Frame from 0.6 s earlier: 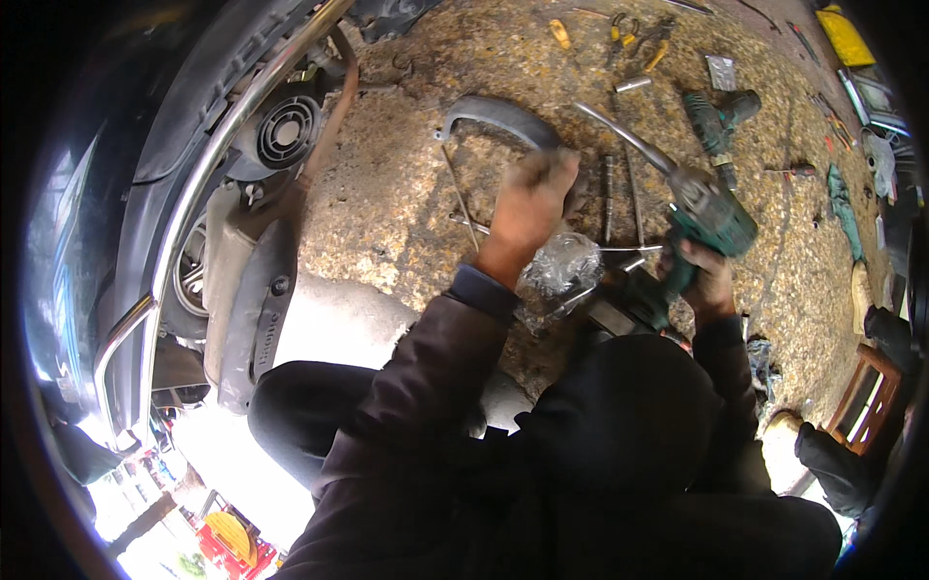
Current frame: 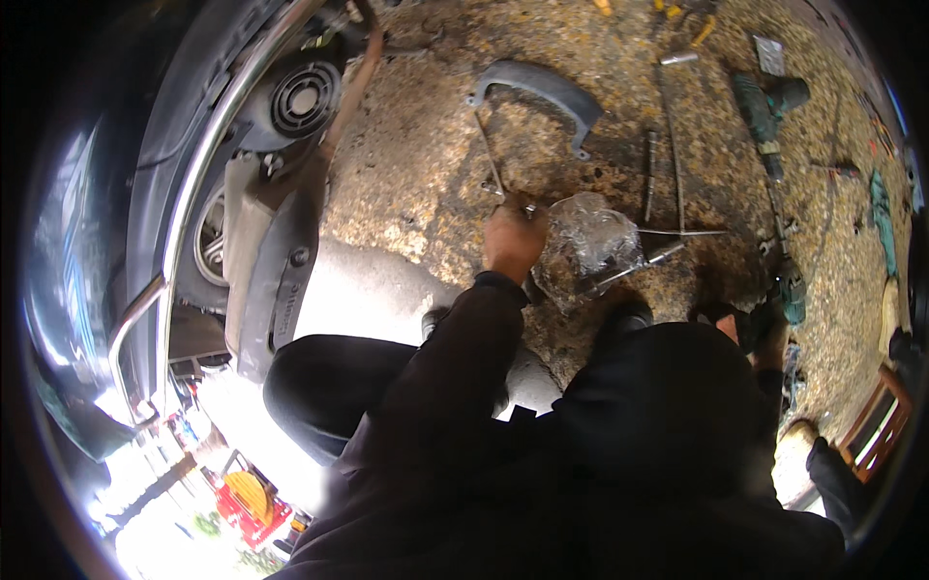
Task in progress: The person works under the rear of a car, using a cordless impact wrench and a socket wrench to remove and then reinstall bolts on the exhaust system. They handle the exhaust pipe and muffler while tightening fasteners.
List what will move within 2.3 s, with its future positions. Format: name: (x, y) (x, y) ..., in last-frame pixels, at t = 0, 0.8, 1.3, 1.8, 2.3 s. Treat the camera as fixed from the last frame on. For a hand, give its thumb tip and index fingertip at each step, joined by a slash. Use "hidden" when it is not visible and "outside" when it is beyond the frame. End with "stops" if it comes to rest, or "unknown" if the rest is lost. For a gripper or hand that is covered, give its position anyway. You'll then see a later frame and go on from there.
curved grey plastic cover: (540, 83) (540, 83) (540, 83) (536, 83) (570, 50)
left hand: (544, 212)/(526, 201) (564, 224)/(552, 206) (563, 134)/(561, 133) (492, 91)/(494, 94) (491, 148)/(495, 152)
right hand: (772, 298)/(766, 294) (605, 278)/(611, 243) (635, 221)/(641, 201) (574, 133)/(580, 96) (627, 119)/(638, 94)

